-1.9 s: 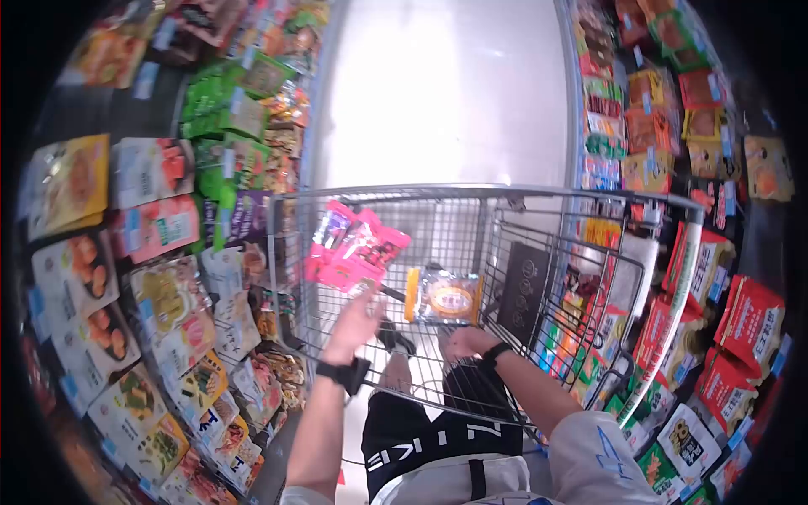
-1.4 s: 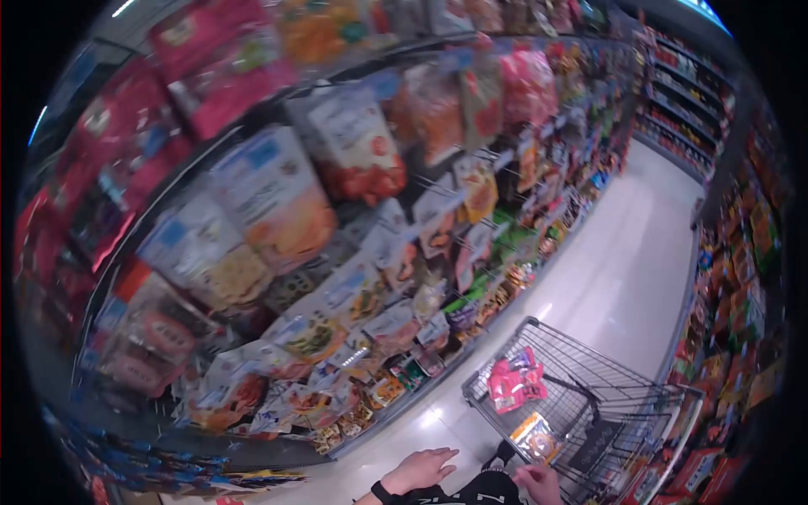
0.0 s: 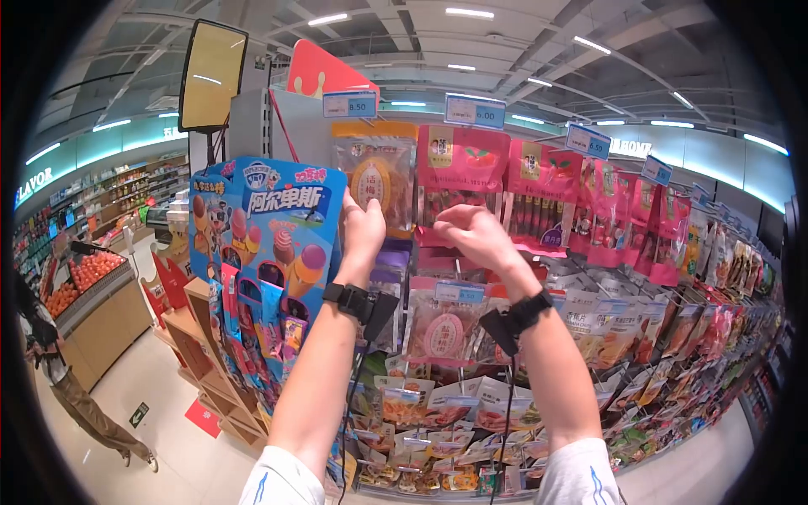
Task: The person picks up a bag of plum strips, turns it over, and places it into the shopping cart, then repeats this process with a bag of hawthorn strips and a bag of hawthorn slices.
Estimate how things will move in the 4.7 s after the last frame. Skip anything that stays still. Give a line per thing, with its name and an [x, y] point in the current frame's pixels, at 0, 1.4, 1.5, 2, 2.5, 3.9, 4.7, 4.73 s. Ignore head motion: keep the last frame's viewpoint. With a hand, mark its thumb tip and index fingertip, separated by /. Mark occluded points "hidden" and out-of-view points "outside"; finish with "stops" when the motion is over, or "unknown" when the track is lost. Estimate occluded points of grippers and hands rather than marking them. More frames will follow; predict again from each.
clear plum strip bag with orange trim: [374, 181] [396, 187] [422, 200] [468, 362] [508, 439] [479, 452] [466, 445] [467, 444]
left hand: [372, 198]/[345, 187] [403, 252]/[387, 215] [410, 272]/[393, 235] [451, 399]/[444, 378] [495, 465]/[491, 446] [465, 483]/[459, 459] [431, 469]/[431, 451] [434, 469]/[430, 449]
right hand: [441, 226]/[442, 221] [438, 229]/[426, 228] [467, 255]/[455, 246] [511, 402]/[501, 396] [513, 484]/[524, 458] [490, 475]/[467, 462] [481, 480]/[483, 459] [482, 480]/[484, 460]

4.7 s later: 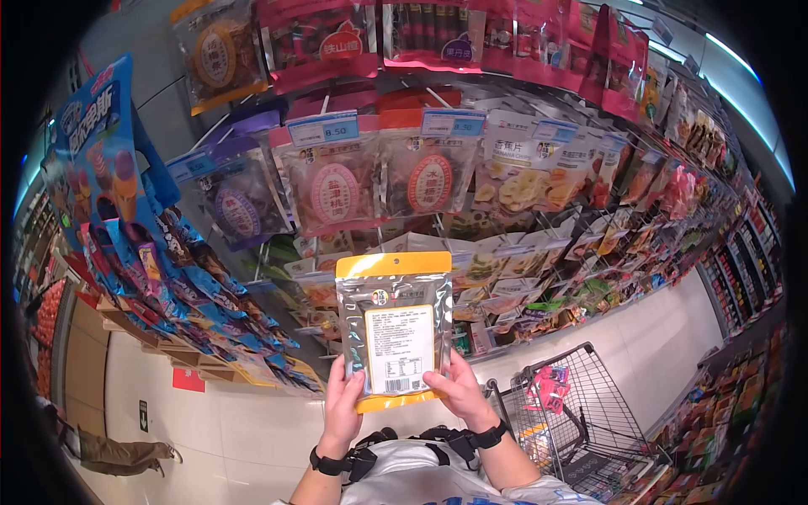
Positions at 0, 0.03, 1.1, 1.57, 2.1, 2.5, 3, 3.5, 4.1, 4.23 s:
clear plum strip bag with orange trim: [396, 332] [397, 331] [395, 330] [399, 325] [411, 383] [411, 380] [403, 358] [409, 365] [487, 373] [518, 376]
left hand: [361, 374]/[356, 348] [364, 374]/[354, 347] [360, 375]/[374, 353] [379, 368]/[366, 347] [373, 375]/[369, 364] [370, 377]/[366, 370] [363, 379]/[369, 365] [361, 383]/[374, 362] [458, 369]/[468, 376] [505, 384]/[502, 373]
right hand: [427, 376]/[424, 345] [428, 375]/[425, 345] [440, 363]/[442, 334] [448, 356]/[448, 335] [450, 359]/[451, 354] [446, 365]/[452, 357] [453, 366]/[445, 357] [459, 376]/[448, 358] [516, 405]/[515, 391] [543, 412]/[552, 390]

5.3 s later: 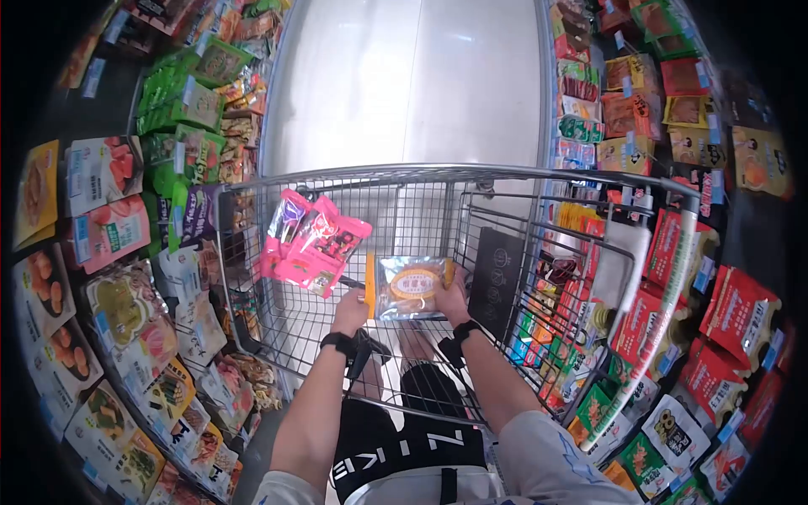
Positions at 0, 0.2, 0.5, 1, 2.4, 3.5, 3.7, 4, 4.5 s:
clear plum strip bag with orange trim: [412, 284] [413, 263] [412, 266] [404, 262] [418, 256] stops
pink hawthorn bag with purple label: [285, 227] [285, 227] [285, 227] [285, 227] [292, 227] [311, 245] [369, 256] [422, 237] [416, 241]
left hand: [365, 304]/[366, 296] [374, 283]/[372, 274] [373, 289]/[367, 277] [316, 280]/[309, 288] [290, 266]/[275, 259] [296, 272]/[293, 273] [340, 252]/[334, 241] [383, 259]/[375, 239] [391, 303]/[398, 284]
right hand: [436, 281]/[451, 266] [430, 280]/[438, 268] [424, 296]/[441, 273] [366, 264]/[375, 243] [349, 251]/[358, 228] [353, 268]/[375, 225] [397, 258]/[396, 243] [443, 251]/[447, 252] [432, 269]/[454, 246]

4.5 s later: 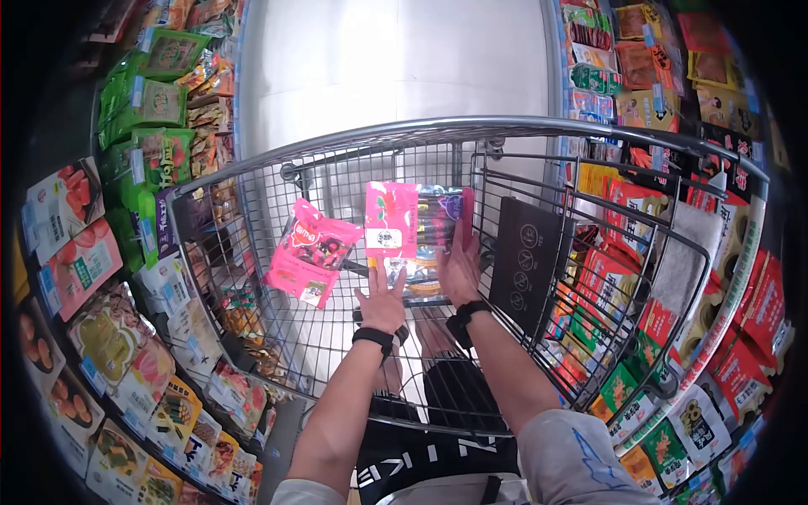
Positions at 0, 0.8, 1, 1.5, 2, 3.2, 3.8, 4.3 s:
pink hawthorn bag with purple label: [418, 221] [412, 251] [412, 251] hidden hidden hidden hidden hidden
left hand: [395, 297]/[401, 272] outside/[296, 494] outside outside unknown
right hand: [440, 252]/[465, 223] [325, 438]/[330, 411] [283, 497]/[279, 477] outside unknown

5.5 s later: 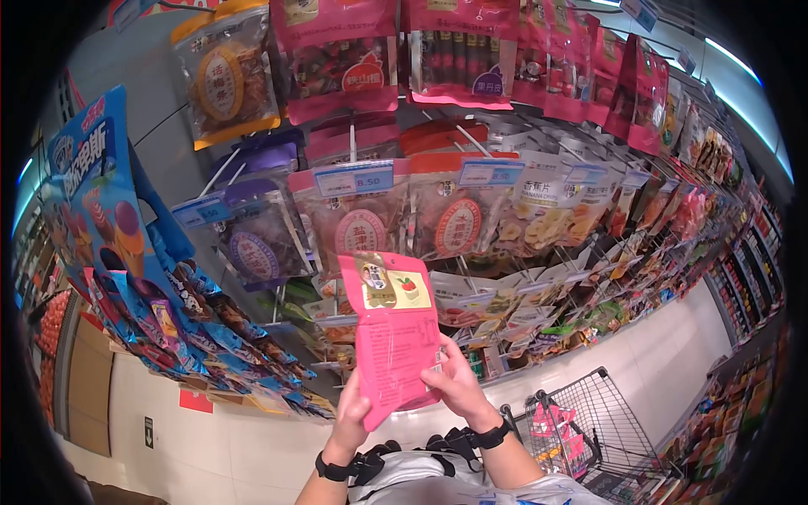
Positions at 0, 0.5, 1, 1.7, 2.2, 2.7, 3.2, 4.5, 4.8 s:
pink hawthorn bag with red label: [394, 336] [379, 324] [384, 317] [385, 341] [378, 329] [381, 337] [389, 396] [382, 345] [401, 367]
left hand: [370, 403]/[380, 356] [338, 378]/[349, 350] [373, 387]/[335, 350] [340, 403]/[367, 362] [348, 383]/[351, 357] [356, 377]/[347, 357] [354, 380]/[344, 366] [323, 379]/[344, 351] [330, 371]/[357, 361]
right hand: [423, 371]/[430, 331] [425, 380]/[414, 345] [445, 359]/[420, 342] [400, 390]/[417, 329] [430, 367]/[441, 323] [428, 365]/[433, 335] [429, 370]/[428, 360] [442, 369]/[426, 340] [467, 351]/[433, 352]

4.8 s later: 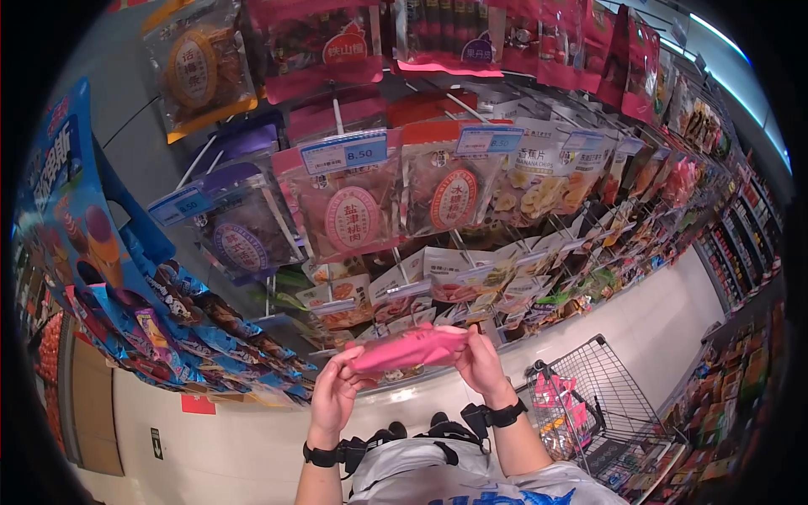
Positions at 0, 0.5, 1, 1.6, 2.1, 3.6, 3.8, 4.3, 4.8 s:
pink hawthorn bag with purple label: hidden hidden [577, 427] [577, 427] [577, 427] [597, 421] [589, 426] [565, 435] [560, 435]
pink hawthorn bag with red label: [552, 390] [552, 390] [552, 390] [552, 390] [552, 390] [552, 390] [552, 390] [553, 391] [581, 403]
pink hawthorn bag with red label: [407, 351] [458, 360] [614, 377] [649, 380] [627, 400] [590, 418] [600, 422] stops
left hand: [332, 363]/[359, 349] [419, 385]/[421, 364] [574, 406]/[565, 409] [628, 360]/[622, 352] [617, 395]/[615, 392] [577, 418]/[576, 417] [579, 416]/[577, 413] [570, 396]/[575, 378] [599, 402]/[602, 395]
right hand: [474, 327]/[437, 331] [486, 385]/[489, 365] [598, 422]/[603, 401] [630, 422]/[628, 417] [628, 415]/[621, 416] [618, 425]/[617, 421] [614, 424]/[611, 422] [590, 429]/[587, 432] [584, 432]/[582, 436]

